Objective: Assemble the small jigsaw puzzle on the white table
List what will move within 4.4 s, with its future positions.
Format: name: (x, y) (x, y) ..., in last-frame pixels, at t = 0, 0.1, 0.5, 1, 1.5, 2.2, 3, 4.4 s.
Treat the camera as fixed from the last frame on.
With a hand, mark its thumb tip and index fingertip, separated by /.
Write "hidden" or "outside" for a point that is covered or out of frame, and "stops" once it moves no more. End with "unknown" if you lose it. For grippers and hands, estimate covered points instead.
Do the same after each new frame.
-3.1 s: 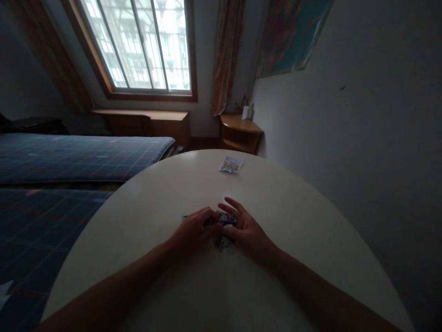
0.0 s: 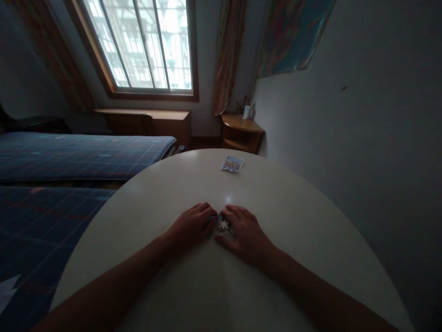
pile of small jigsaw puzzle pieces: (221, 225) (220, 225) (213, 223) (214, 225) (222, 227) (222, 230) (224, 234) (224, 234)
left hand: (213, 221)/(217, 219) (213, 217)/(216, 217) (209, 204)/(211, 205) (208, 202)/(211, 206) (207, 231)/(219, 221) (216, 219)/(221, 210) (221, 223)/(222, 224) (221, 221)/(219, 228)
right hand: (217, 238)/(219, 214) (219, 235)/(220, 216) (222, 229)/(222, 223) (227, 219)/(225, 209) (233, 237)/(226, 229) (229, 216)/(227, 211) (226, 219)/(220, 221) (225, 220)/(224, 219)

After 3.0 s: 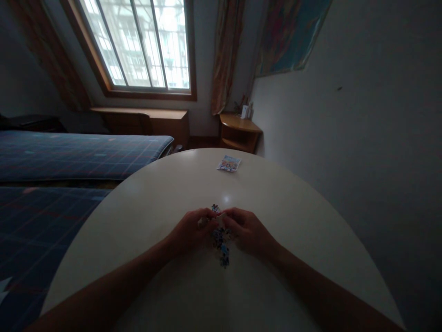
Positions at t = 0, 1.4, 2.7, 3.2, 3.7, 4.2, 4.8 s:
pile of small jigsaw puzzle pieces: (220, 232) (220, 233) (220, 233) (219, 231) (219, 230) (219, 239) (201, 229)
left hand: (217, 221)/(218, 223) (217, 219)/(215, 227) (218, 219)/(217, 223) (211, 236)/(220, 213) (211, 218)/(216, 216) (223, 220)/(223, 200) (193, 195)/(204, 189)
right hand: (222, 218)/(217, 219) (221, 219)/(220, 218) (221, 221)/(222, 219) (215, 246)/(215, 218) (226, 217)/(221, 216) (204, 263)/(217, 209) (190, 242)/(192, 213)

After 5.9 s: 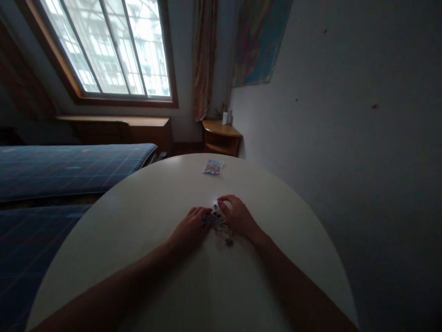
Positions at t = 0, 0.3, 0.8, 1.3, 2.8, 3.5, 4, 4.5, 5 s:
pile of small jigsaw puzzle pieces: (219, 226) (208, 231) (200, 216) (208, 216) (206, 214) (219, 220) (209, 203) (163, 191) (164, 193)
left hand: (210, 223)/(213, 213) (208, 212)/(209, 208) (187, 197)/(197, 196) (201, 212)/(200, 200) (200, 215)/(203, 200) (229, 236)/(215, 200) (220, 202)/(219, 192) (176, 183)/(175, 179) (213, 210)/(214, 197)
right hand: (217, 203)/(217, 201) (196, 245)/(208, 206) (195, 217)/(196, 212) (210, 191)/(208, 194) (207, 201)/(207, 205) (224, 200)/(216, 194) (255, 194)/(239, 195) (231, 207)/(225, 205) (218, 208)/(219, 197)

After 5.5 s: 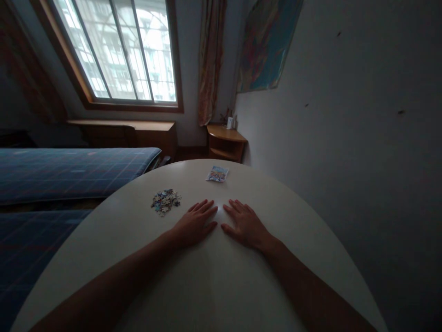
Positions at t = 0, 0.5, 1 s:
left hand: (215, 224)/(219, 209) (208, 216)/(210, 202) (182, 197)/(172, 187)

